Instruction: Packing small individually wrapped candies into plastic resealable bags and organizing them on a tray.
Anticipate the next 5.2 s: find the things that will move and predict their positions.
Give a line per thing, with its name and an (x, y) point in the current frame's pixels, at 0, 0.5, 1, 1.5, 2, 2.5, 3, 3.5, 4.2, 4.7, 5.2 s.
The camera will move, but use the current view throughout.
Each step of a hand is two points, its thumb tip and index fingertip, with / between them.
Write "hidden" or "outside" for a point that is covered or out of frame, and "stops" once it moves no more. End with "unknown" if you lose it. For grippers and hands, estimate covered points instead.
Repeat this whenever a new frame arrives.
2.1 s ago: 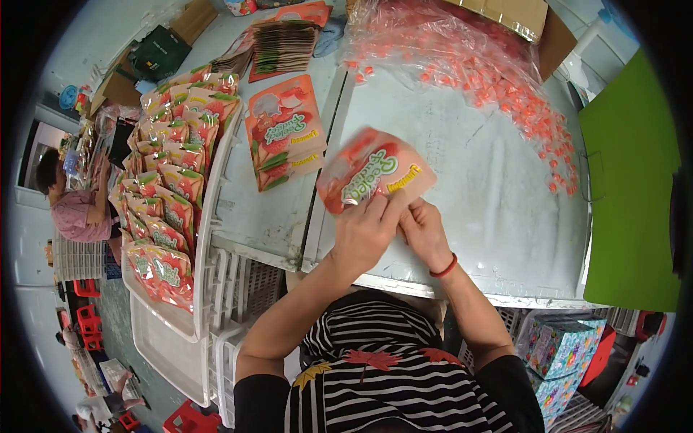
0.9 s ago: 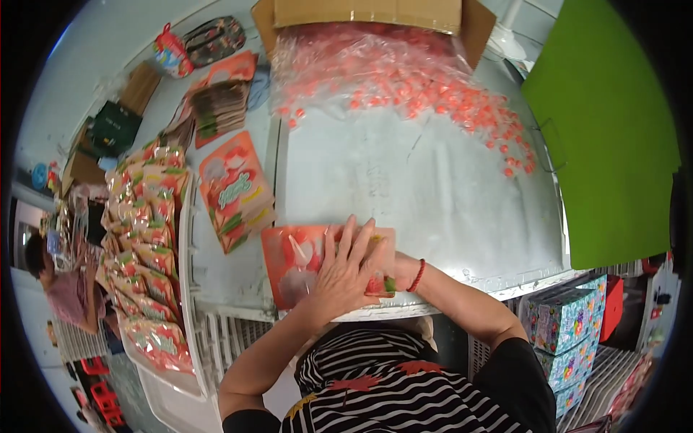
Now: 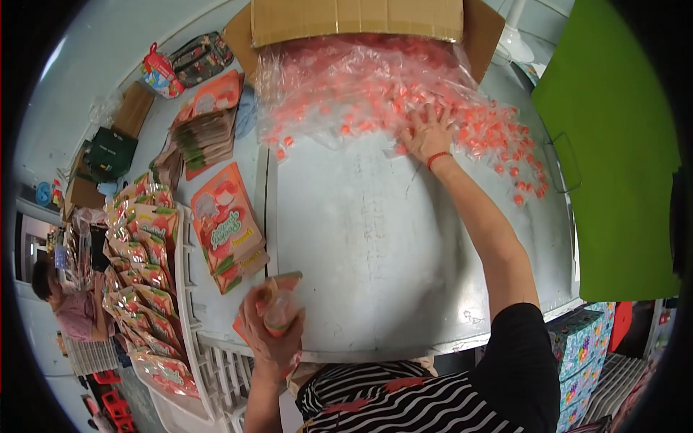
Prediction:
pink peach-print candy pouch: (271, 312) (266, 324) (254, 332) (254, 333) (259, 319) (248, 323) (254, 317) (251, 324) (251, 320) (249, 321) (256, 317)
bunch of wrapped pink candies: hidden (369, 243) (369, 247) (369, 247) (360, 250) (320, 276) (320, 276) (320, 276) (325, 276) (322, 284) (322, 284)
left hand: (294, 314)/(254, 286) (289, 323)/(244, 299) (270, 333)/(225, 315) (268, 332)/(226, 315) (278, 323)/(231, 304) (267, 329)/(219, 308) (273, 322)/(226, 298) (271, 328)/(222, 305) (268, 325)/(222, 303) (266, 327)/(221, 304) (273, 325)/(228, 301)
right hand: (403, 131)/(416, 112) (417, 202)/(420, 181) (480, 187)/(460, 181) (441, 216)/(439, 201) (344, 250)/(351, 220) (384, 167)/(398, 140) (443, 172)/(437, 161) (479, 185)/(465, 178) (322, 245)/(321, 220) (441, 154)/(445, 139) (512, 163)/(500, 153)

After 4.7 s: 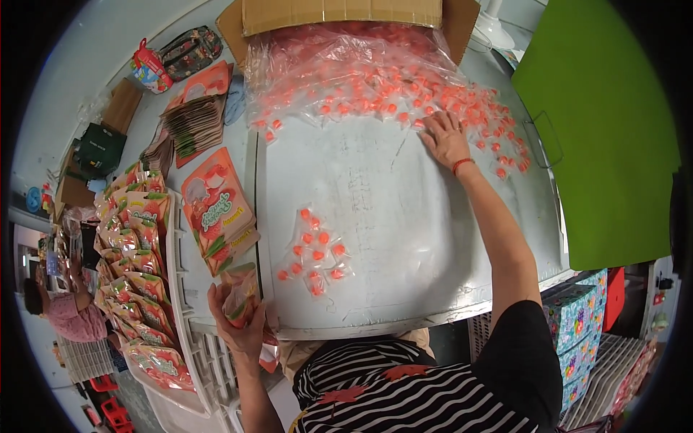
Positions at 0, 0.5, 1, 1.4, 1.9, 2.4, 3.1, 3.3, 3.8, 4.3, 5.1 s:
pink peach-print candy pouch: (240, 301) (247, 297) (244, 304) (247, 300) (277, 272) (263, 272) (278, 285) (287, 286) (292, 278) (279, 279) (278, 270)
bunch of wrapped pink candies: (314, 252) (314, 252) (314, 252) (314, 252) (314, 252) (304, 263) (316, 257) (320, 255) (317, 251) (303, 245) (287, 257)
left hand: (257, 307)/(212, 284) (264, 304)/(219, 280) (262, 311)/(215, 287) (265, 310)/(216, 284) (314, 279)/(265, 245) (305, 267)/(256, 241) (327, 285)/(303, 244) (331, 294)/(309, 244) (334, 285)/(289, 237) (320, 270)/(271, 239) (331, 267)/(257, 226)
right hand: (423, 133)/(426, 119) (492, 139)/(480, 131) (399, 165)/(390, 155) (373, 175)/(362, 167) (353, 213)/(353, 208) (302, 244)/(299, 234) (334, 273)/(335, 269) (340, 276)/(343, 273) (313, 210)/(311, 206) (307, 237)/(310, 233) (281, 266)/(288, 262)

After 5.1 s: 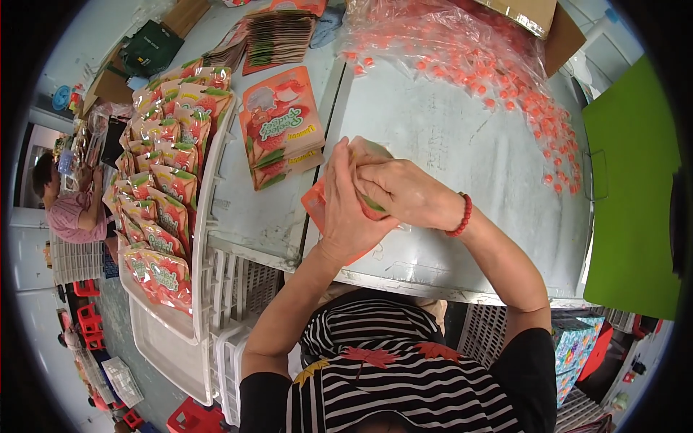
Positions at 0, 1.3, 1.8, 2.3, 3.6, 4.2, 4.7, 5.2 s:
pink peach-print candy pouch: (349, 197) (329, 188) (335, 195) (334, 194) (275, 198) (327, 177) (324, 187) (330, 189)
bunch of wrapped pink candies: (374, 184) (385, 157) (372, 171) hidden (368, 161) (404, 117) (369, 170) hidden
left hand: (400, 212)/(346, 144) (372, 219)/(283, 154) (393, 218)/(356, 151) (397, 206)/(351, 145) (310, 211)/(210, 182) (376, 190)/(320, 140) (380, 190)/(338, 141) (392, 188)/(348, 131)
right hand: (362, 191)/(367, 191) (384, 174)/(389, 172) (371, 190)/(380, 180) (358, 142)/(367, 132) (349, 175)/(355, 152) (415, 80)/(406, 90) (372, 161)/(374, 155) (345, 157)/(354, 161)

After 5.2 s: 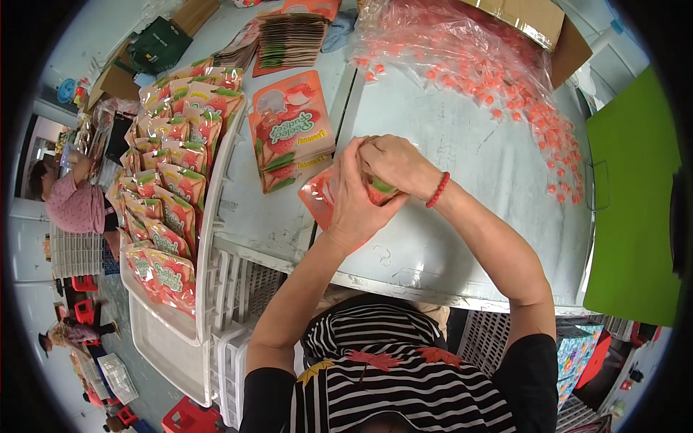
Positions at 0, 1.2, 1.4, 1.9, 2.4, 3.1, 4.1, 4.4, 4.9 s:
pink peach-print candy pouch: (342, 195) (290, 186) (287, 191) (356, 185) (371, 189) (376, 205) (362, 206) (358, 201) (353, 246)
left hand: (403, 196)/(362, 139) (322, 201)/(226, 168) (325, 206)/(225, 173) (387, 213)/(328, 149) (392, 230)/(378, 175) (347, 234)/(360, 223) (335, 229)/(335, 219) (351, 245)/(363, 233) (355, 222)/(365, 209)
right hand: (358, 164)/(366, 168) (346, 208)/(350, 173) (337, 199)/(336, 172) (398, 190)/(401, 184) (407, 199)/(400, 190) (440, 178)/(442, 184) (403, 226)/(405, 219) (395, 229)/(384, 209) (399, 251)/(395, 229)

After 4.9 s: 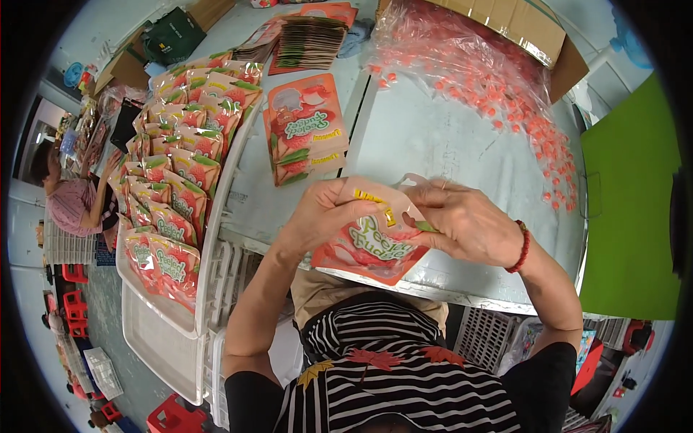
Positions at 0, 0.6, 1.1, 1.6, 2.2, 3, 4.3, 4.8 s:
pink peach-print candy pouch: (370, 233) (369, 222) (379, 229) (387, 234) (290, 172) (88, 273) (109, 219) (103, 223)
white plastic tray: (184, 206) (184, 206) (184, 206) (184, 206) (184, 206) (184, 206) (184, 206) (196, 195)
pile of filled pink candy pouches: (184, 176) (184, 176) (184, 176) (184, 176) (184, 176) (184, 176) (184, 176) (195, 167)
left hand: (373, 211)/(381, 199) (360, 202)/(369, 196) (356, 205)/(363, 199) (360, 213)/(361, 209) (268, 244)/(199, 205) (129, 254)/(116, 256) (124, 236)/(117, 247) (142, 281)/(148, 283)
right hand: (415, 238)/(410, 218) (409, 232)/(408, 212) (409, 215)/(415, 202) (394, 227)/(406, 219) (278, 226)/(279, 216) (310, 203)/(306, 203) (306, 235)/(303, 229) (230, 200)/(238, 204)

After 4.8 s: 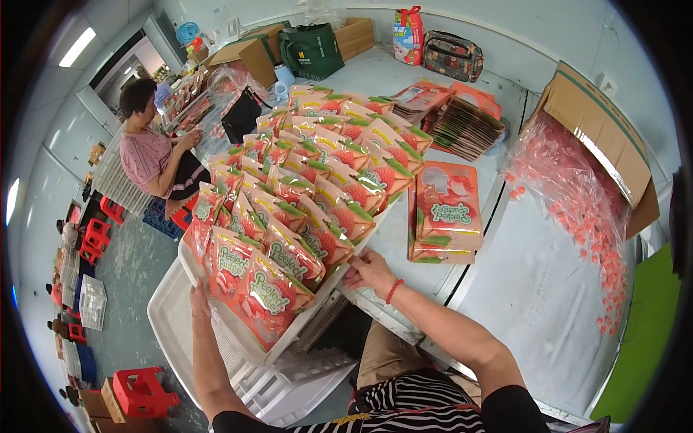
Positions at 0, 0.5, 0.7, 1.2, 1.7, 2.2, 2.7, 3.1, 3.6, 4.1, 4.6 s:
pink peach-print candy pouch: (202, 216) (202, 216) (202, 216) (202, 216) (208, 194) (216, 193) (224, 180) (277, 198) stops
pink peach-print candy pouch: (449, 206) (449, 206) (449, 206) (449, 206) (449, 206) (449, 206) (449, 206) (449, 206) (466, 207) (480, 213) (503, 280)
white plastic tray: (298, 225) (308, 215) (309, 218) (306, 209) stops
pile of filled pink candy pouches: (306, 198) (314, 192) (320, 191) (316, 196) (327, 186) (331, 184) (319, 179) (327, 177) stops
left hand: (199, 275)/(202, 277) (210, 262)/(208, 265) (215, 245)/(200, 238) (212, 232)/(203, 219) (245, 215)/(234, 200) (230, 216)/(225, 201) (197, 226)/(185, 213) (411, 238)/(417, 218) (436, 237)/(445, 229) (468, 245)/(456, 236) (486, 298)/(478, 294)
right hand: (348, 254)/(350, 259) (365, 250)/(366, 254) (371, 246)/(372, 250) (262, 331)/(251, 317) (285, 298)/(271, 284) (286, 300)/(271, 284) (269, 308)/(250, 290) (394, 364)/(386, 351) (444, 359)/(445, 348) (450, 354)/(451, 343) (502, 302)/(493, 313)

